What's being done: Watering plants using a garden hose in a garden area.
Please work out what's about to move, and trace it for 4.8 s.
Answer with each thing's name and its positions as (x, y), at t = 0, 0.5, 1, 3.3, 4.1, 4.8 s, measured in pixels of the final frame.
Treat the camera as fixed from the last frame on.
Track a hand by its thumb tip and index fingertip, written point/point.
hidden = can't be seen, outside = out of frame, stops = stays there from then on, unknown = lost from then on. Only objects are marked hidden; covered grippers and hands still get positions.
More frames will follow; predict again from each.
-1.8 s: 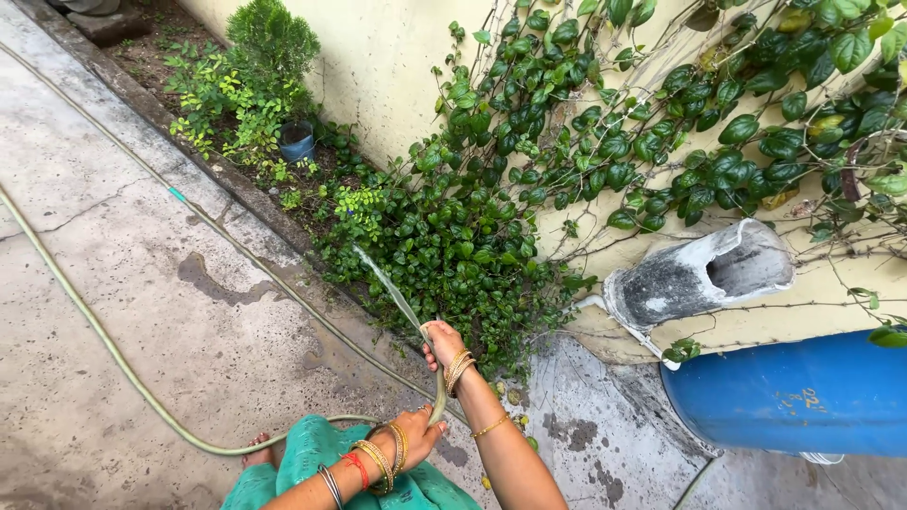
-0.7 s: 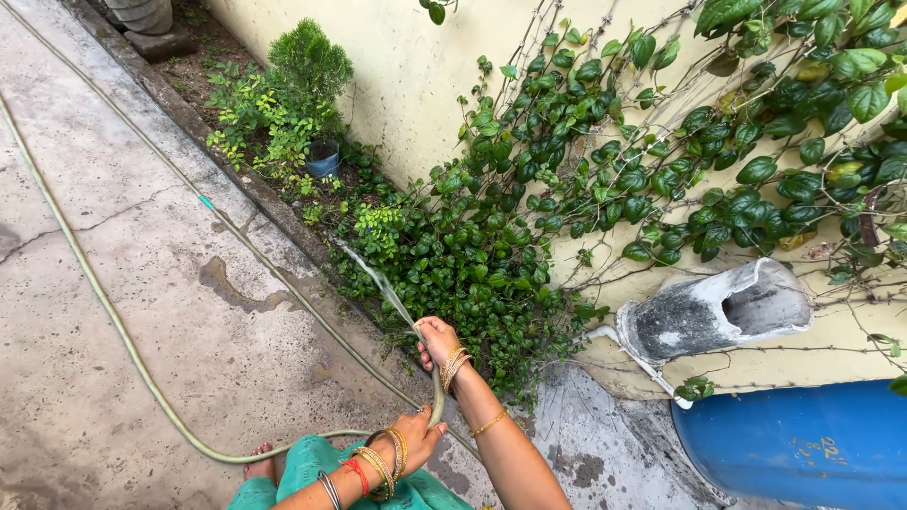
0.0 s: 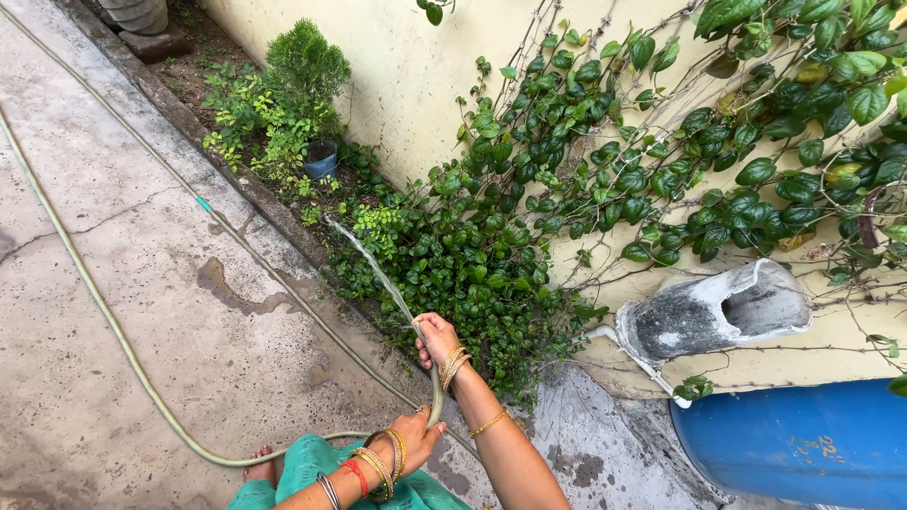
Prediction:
pale green garden hose: (438, 395) (436, 395) (440, 404) (424, 429) (436, 436) (400, 417)
left hand: (442, 425)/(426, 420) (441, 426)/(426, 423) (443, 431)/(431, 427) outside/(851, 388) unknown
right hand: (419, 324)/(415, 323) (419, 324)/(414, 324) (423, 331)/(418, 330) (413, 355)/(410, 349) (415, 362)/(412, 356) (396, 339)/(392, 334)

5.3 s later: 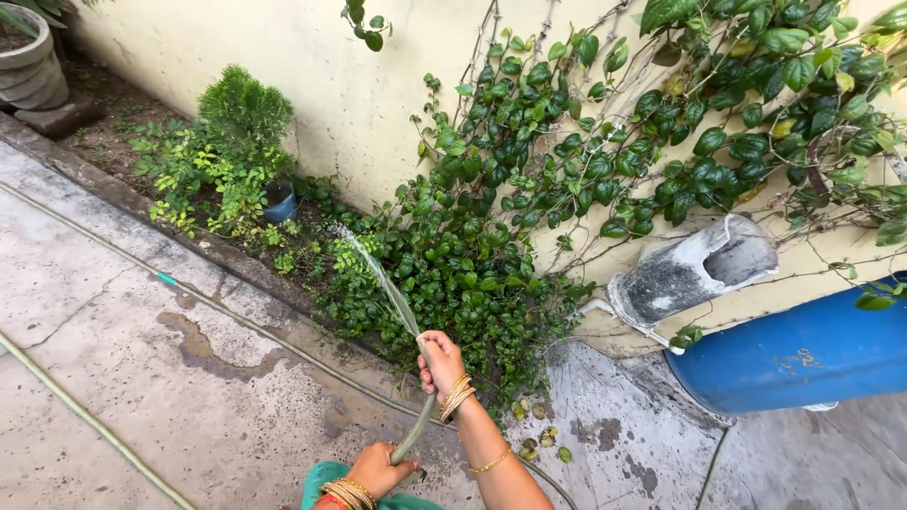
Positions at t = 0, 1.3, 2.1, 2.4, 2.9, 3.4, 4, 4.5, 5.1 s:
pale green garden hose: (424, 418) (419, 382) (430, 373) (420, 359) (403, 353) (397, 359) (400, 379) (400, 394) (395, 370)
left hand: (418, 466)/(393, 477) (397, 439)/(374, 455) (421, 425)/(404, 449) (411, 401)/(397, 422) (402, 383)/(399, 410) (394, 389)/(391, 416) (398, 410)/(393, 442) (395, 415)/(392, 451) (389, 389)/(389, 422)
right hand: (425, 343)/(420, 340) (434, 305)/(429, 297) (414, 301)/(408, 297) (405, 291)/(399, 288) (385, 280)/(379, 277) (383, 282)/(377, 275) (382, 310)/(377, 306) (387, 334)/(384, 333) (384, 306)/(381, 306)

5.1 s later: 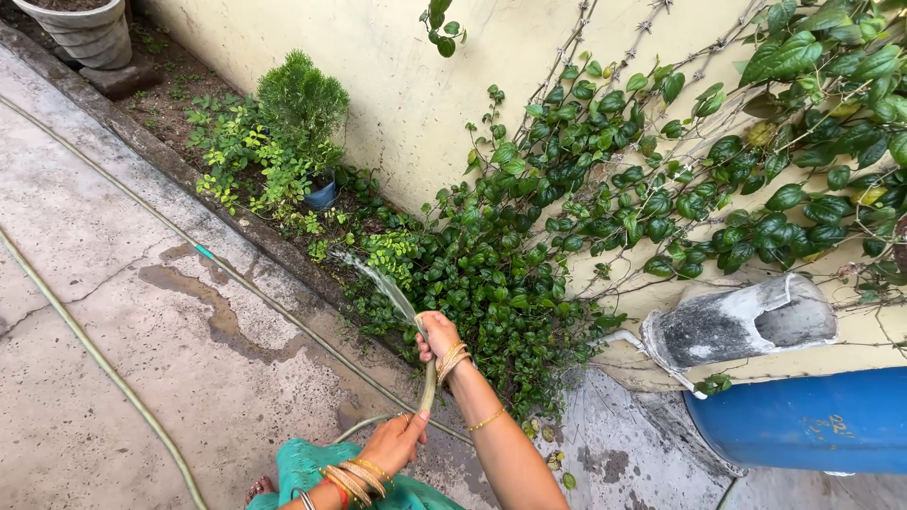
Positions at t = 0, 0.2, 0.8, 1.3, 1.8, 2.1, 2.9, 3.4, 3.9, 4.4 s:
pale green garden hose: (428, 388) (423, 340) (417, 315) (421, 323) (430, 334) (441, 338) (438, 325) (400, 306) (366, 310) (357, 312)
left hand: (422, 410)/(417, 442) (410, 348)/(413, 380) (408, 307)/(417, 334) (413, 314)/(420, 341) (422, 319)/(432, 345) (434, 321)/(445, 349) (421, 287)/(442, 302) (386, 275)/(409, 296) (361, 283)/(381, 310) (346, 279)/(370, 303)
right hand: (422, 318)/(419, 317) (422, 277)/(421, 278) (418, 261)/(418, 262) (423, 267)/(421, 266) (430, 276)/(426, 271) (437, 280)/(433, 276) (434, 259)/(427, 249) (394, 246)/(387, 236) (368, 255)/(361, 244) (358, 259)/(354, 253)

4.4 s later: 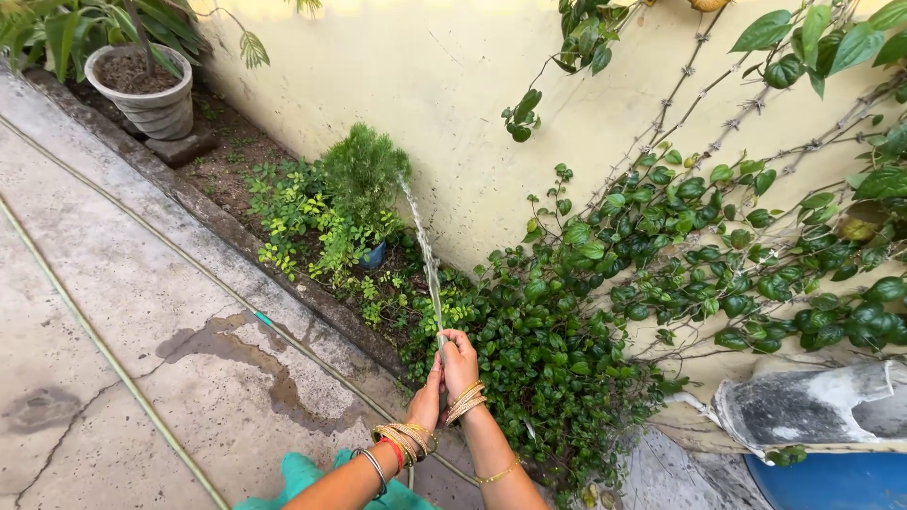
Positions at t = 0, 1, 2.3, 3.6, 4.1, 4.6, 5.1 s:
pale green garden hose: (444, 397) (448, 413) (426, 415) (449, 471) (432, 493) outside outside
left hand: (433, 363)/(451, 382) (432, 373)/(451, 417) (412, 388)/(437, 396) (429, 442)/(454, 477) (417, 458)/(443, 497) (353, 492)/outside outside
right hand: (445, 342)/(439, 335) (443, 356)/(436, 350) (415, 361)/(405, 352) (435, 417)/(427, 413) (428, 435)/(422, 429) (371, 469)/(366, 461) (381, 489)/(377, 482)

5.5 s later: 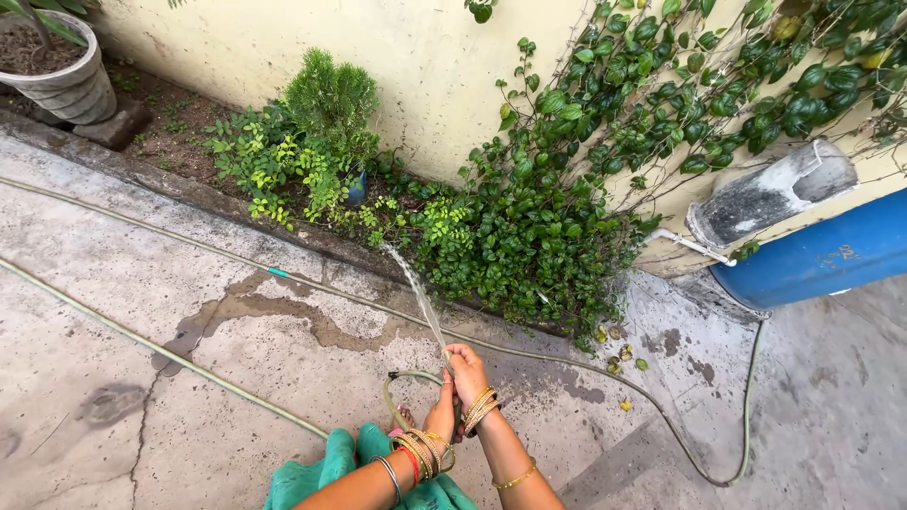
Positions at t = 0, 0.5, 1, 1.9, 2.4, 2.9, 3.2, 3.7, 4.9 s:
pale green garden hose: (456, 404) (439, 386) (418, 359) (424, 365) (434, 371) (410, 333) (411, 322) (394, 296) (428, 310)
left hand: (443, 376)/(461, 413) (420, 354)/(446, 386) (394, 334)/(430, 338) (400, 337)/(437, 356) (413, 343)/(444, 369) (388, 316)/(422, 322) (386, 302)/(424, 319) (370, 278)/(403, 291) (403, 290)/(436, 313)
right hand: (452, 355)/(445, 351) (425, 332)/(417, 328) (393, 310)/(383, 304) (401, 317)/(392, 311) (415, 322)/(407, 319) (387, 291)/(377, 287) (385, 284)/(376, 280) (365, 253)/(357, 252) (400, 271)/(393, 271)

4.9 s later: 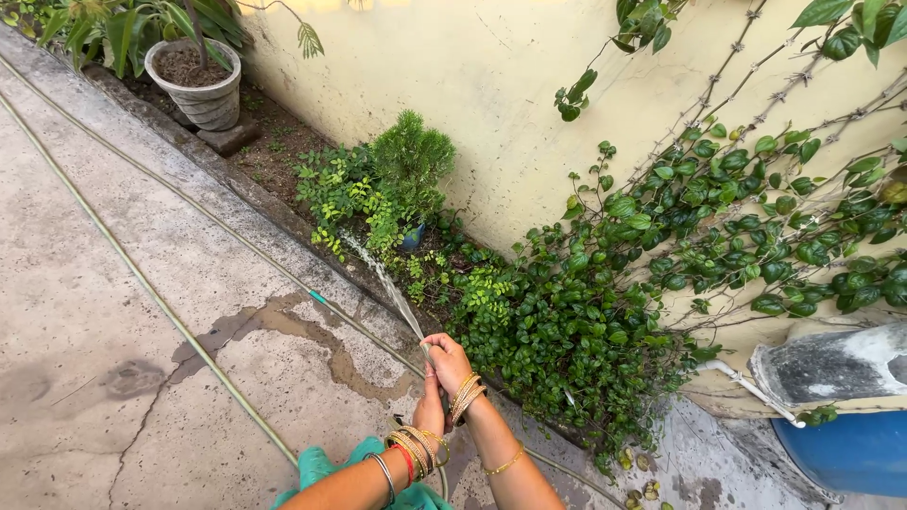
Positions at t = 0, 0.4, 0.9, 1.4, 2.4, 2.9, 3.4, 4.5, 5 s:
pale green garden hose: (444, 397) (450, 405) (466, 408) (470, 389) (468, 378) (462, 337) (461, 339) (450, 349) (443, 369)
left hand: (425, 368)/(452, 401) (434, 377)/(459, 417) (454, 374)/(478, 415) (461, 360)/(482, 390) (459, 349)/(481, 368) (454, 303)/(467, 304) (451, 307)/(459, 316) (443, 329)/(450, 346) (438, 344)/(445, 363)
right hand: (428, 347)/(422, 345) (440, 358)/(434, 355) (466, 356)/(460, 351) (473, 337)/(468, 325) (470, 326)/(465, 313) (466, 281)/(461, 273) (457, 283)/(454, 279) (449, 306)/(447, 299) (444, 323)/(440, 319)

